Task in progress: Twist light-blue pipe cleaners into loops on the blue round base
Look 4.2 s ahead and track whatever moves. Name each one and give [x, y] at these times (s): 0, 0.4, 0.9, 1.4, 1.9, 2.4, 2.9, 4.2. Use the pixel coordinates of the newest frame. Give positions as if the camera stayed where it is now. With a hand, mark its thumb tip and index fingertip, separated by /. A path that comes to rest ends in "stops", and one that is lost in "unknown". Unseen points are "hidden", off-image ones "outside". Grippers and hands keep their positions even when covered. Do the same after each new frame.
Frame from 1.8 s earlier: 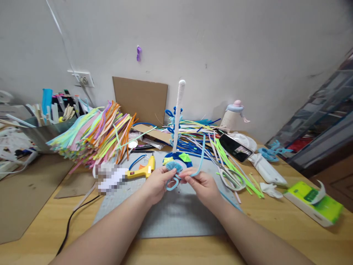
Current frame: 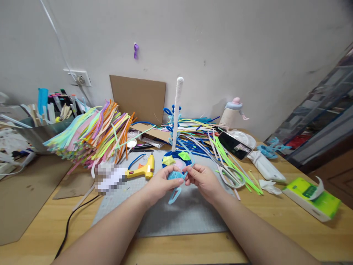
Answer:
light-blue looped pipe cleaner piece: [176, 180] [178, 184] [176, 190] [177, 186] stops
left hand: [186, 180]/[183, 175] [186, 181]/[184, 185] [181, 186]/[180, 189] [179, 182]/[180, 181] [181, 180]/[184, 181] [180, 181]/[187, 180] [180, 181]/[185, 181] [183, 179]/[187, 179]
right hand: [187, 168]/[184, 171] [186, 169]/[184, 174] [189, 168]/[186, 160] [199, 161]/[197, 163] [192, 169]/[191, 169] [192, 169]/[191, 168] [191, 171]/[189, 170] [186, 173]/[187, 174]

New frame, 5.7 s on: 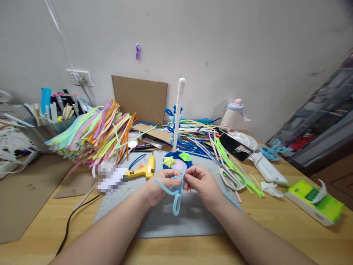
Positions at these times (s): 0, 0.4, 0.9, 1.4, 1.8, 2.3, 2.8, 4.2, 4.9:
light-blue looped pipe cleaner piece: [179, 186] [177, 184] [178, 181] [176, 179] [181, 184] [179, 185] [180, 185] [181, 184] [178, 179]
left hand: [182, 181]/[184, 181] [182, 178]/[181, 177] [181, 175]/[177, 174] [179, 171]/[175, 172] [184, 179]/[182, 179] [182, 178]/[181, 177] [182, 177]/[180, 176] [183, 177]/[180, 176] [180, 173]/[180, 173]
right hand: [184, 175]/[186, 176] [180, 179]/[183, 181] [180, 191]/[175, 191] [181, 203]/[174, 204] [189, 175]/[188, 173] [186, 179]/[185, 182] [185, 180]/[185, 179] [183, 177]/[185, 178] [185, 182]/[182, 180]

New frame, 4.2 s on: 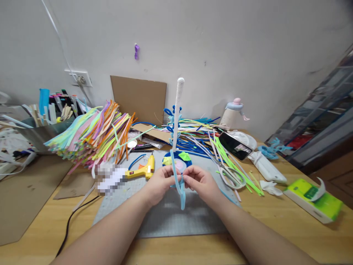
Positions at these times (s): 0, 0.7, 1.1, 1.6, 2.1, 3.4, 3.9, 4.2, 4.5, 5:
light-blue looped pipe cleaner piece: [180, 184] [178, 179] [180, 184] [181, 189] [181, 186] [179, 182] [177, 187] [176, 177] [173, 179] [171, 175]
left hand: [183, 177]/[180, 176] [180, 172]/[179, 173] [184, 177]/[182, 176] [188, 184]/[185, 184] [188, 189]/[186, 182] [186, 179]/[186, 182] [187, 188]/[186, 190] [178, 173]/[182, 174] [176, 173]/[182, 178] [173, 170]/[176, 165]
right hand: [183, 176]/[185, 177] [184, 182]/[181, 180] [188, 178]/[183, 180] [195, 164]/[191, 166] [195, 163]/[191, 165] [197, 162]/[195, 163] [193, 164]/[191, 166] [193, 163]/[198, 152] [184, 172]/[182, 169] [196, 165]/[192, 162]

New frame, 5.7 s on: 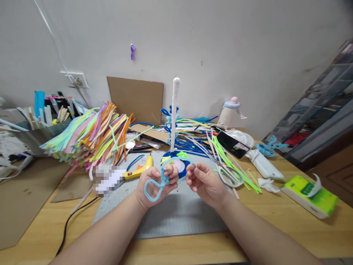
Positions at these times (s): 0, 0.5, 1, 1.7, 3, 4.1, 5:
light-blue looped pipe cleaner piece: [163, 177] [167, 179] [179, 174] [174, 171] [182, 182] [181, 174] [181, 170]
left hand: [162, 174]/[164, 174] [167, 175]/[171, 175] [179, 175]/[178, 172] [178, 171]/[174, 170] [176, 181]/[181, 182] [178, 176]/[178, 172] [178, 171]/[178, 175]
right hand: [195, 169]/[191, 169] [185, 180]/[181, 180] [183, 170]/[184, 175] [180, 181]/[175, 181] [183, 184]/[179, 177] [186, 169]/[184, 174] [184, 172]/[186, 174]

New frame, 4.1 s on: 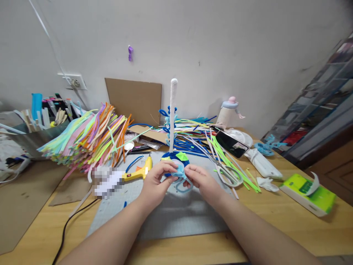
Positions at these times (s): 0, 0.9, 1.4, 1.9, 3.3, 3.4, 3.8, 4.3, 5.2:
light-blue looped pipe cleaner piece: [180, 174] [180, 170] [179, 170] [180, 170] [177, 172] [177, 172] [179, 175] [178, 178] [174, 172]
left hand: [177, 177]/[176, 173] [177, 172]/[177, 176] [174, 168]/[176, 174] [176, 172]/[177, 176] [176, 174]/[179, 174] [177, 174]/[179, 175] [177, 177]/[177, 180] [178, 181]/[180, 181] [176, 171]/[175, 171]
right hand: [185, 170]/[183, 175] [182, 173]/[185, 175] [182, 171]/[184, 174] [183, 172]/[186, 175] [179, 177]/[180, 177] [179, 177]/[179, 177] [179, 177]/[178, 178] [179, 179]/[179, 181] [178, 181]/[176, 183]

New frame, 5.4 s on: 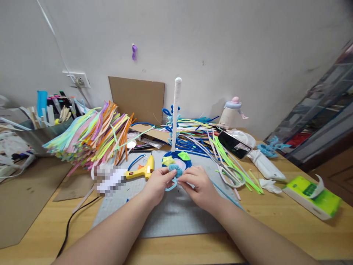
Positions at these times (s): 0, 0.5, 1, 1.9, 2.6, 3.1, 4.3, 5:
left hand: [179, 171]/[178, 173] [181, 176]/[180, 177] [170, 165]/[178, 167] [180, 174]/[176, 173] [173, 170]/[172, 169] [172, 170]/[172, 168] [178, 172]/[180, 175] [178, 169]/[176, 167]
right hand: [181, 181]/[178, 184] [186, 173]/[185, 176] [186, 173]/[187, 177] [186, 174]/[184, 177] [183, 174]/[185, 178] [180, 173]/[179, 172] [182, 178]/[181, 179] [186, 169]/[185, 172]

